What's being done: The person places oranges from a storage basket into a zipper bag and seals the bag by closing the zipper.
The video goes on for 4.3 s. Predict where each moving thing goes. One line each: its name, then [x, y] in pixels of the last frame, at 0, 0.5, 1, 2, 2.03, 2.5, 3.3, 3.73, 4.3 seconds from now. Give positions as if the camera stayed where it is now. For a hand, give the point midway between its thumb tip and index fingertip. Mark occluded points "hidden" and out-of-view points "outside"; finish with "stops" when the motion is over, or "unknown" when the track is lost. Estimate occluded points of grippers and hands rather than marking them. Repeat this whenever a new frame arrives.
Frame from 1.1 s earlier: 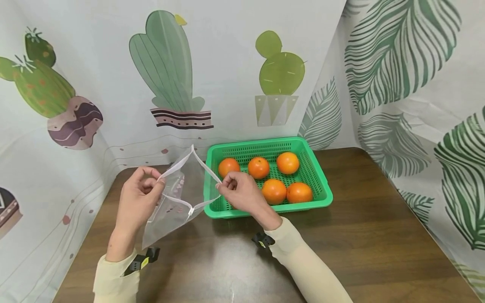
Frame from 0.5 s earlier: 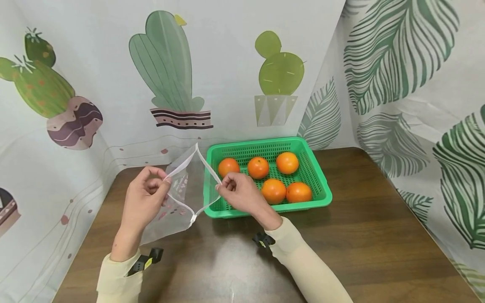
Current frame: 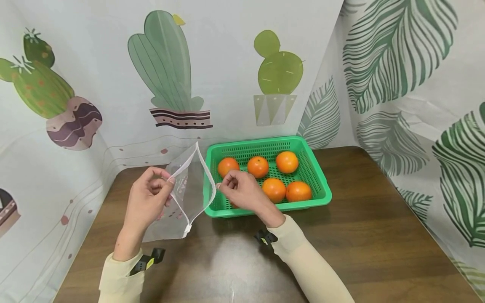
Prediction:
right hand: [222, 188] [229, 185] [238, 180] [248, 177] [248, 177] [252, 180] [256, 185] [258, 193] [259, 196]

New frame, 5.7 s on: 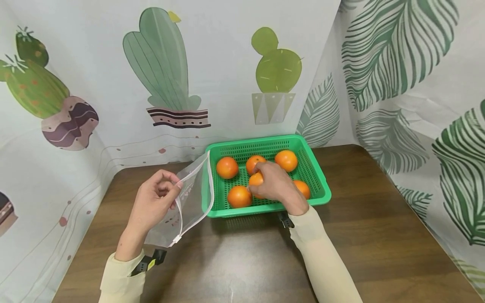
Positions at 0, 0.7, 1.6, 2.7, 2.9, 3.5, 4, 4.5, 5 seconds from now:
orange: [260, 183] [253, 181] [240, 183] [226, 184] [223, 184] [214, 185] [205, 186] [196, 186] [195, 188]
right hand: [253, 181] [246, 178] [233, 182] [218, 184] [215, 184] [204, 186] [194, 188] [186, 190] [186, 191]

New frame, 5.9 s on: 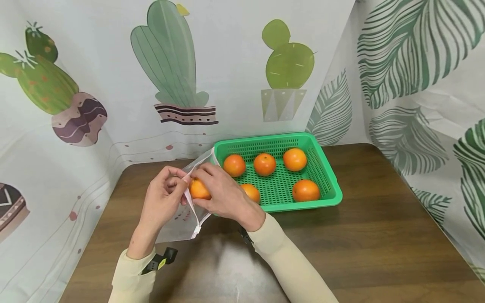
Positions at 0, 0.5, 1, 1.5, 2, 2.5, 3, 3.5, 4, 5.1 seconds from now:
orange: [201, 189] [201, 188] [201, 186] [201, 187] [200, 188] [199, 190] [199, 191] [196, 196] [191, 197] [178, 202]
right hand: [193, 190] [193, 189] [194, 185] [207, 171] [227, 166] [230, 179] [232, 187] [237, 192] [242, 199] [241, 198]

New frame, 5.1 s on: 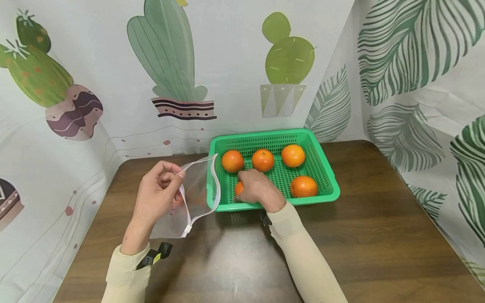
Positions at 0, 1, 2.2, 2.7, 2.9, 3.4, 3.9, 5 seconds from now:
orange: [245, 190] [242, 187] [235, 183] [229, 184] [227, 184] [224, 184] [221, 186] [208, 190]
right hand: [239, 194] [236, 190] [228, 184] [223, 186] [221, 186] [217, 187] [213, 188] [199, 193]

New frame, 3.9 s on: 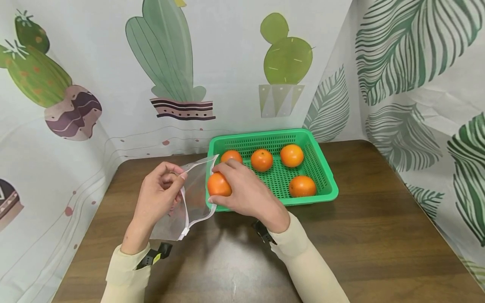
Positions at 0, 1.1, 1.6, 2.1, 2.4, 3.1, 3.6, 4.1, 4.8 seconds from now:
orange: [220, 185] [206, 190] [198, 191] [197, 192] [196, 191] [177, 208] [158, 221] stops
right hand: [212, 187] [198, 192] [190, 195] [189, 196] [188, 194] [191, 189] [192, 191] [193, 191] [207, 185]

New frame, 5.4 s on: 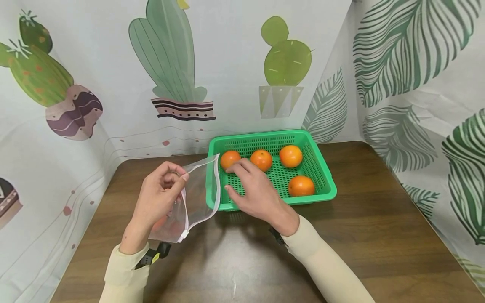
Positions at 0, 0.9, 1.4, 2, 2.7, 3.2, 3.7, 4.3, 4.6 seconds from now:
orange: [301, 187] [301, 187] [301, 187] hidden hidden [298, 184] [293, 184] stops
right hand: [228, 180] [253, 177] [266, 174] [273, 178] [284, 180] [288, 183] stops

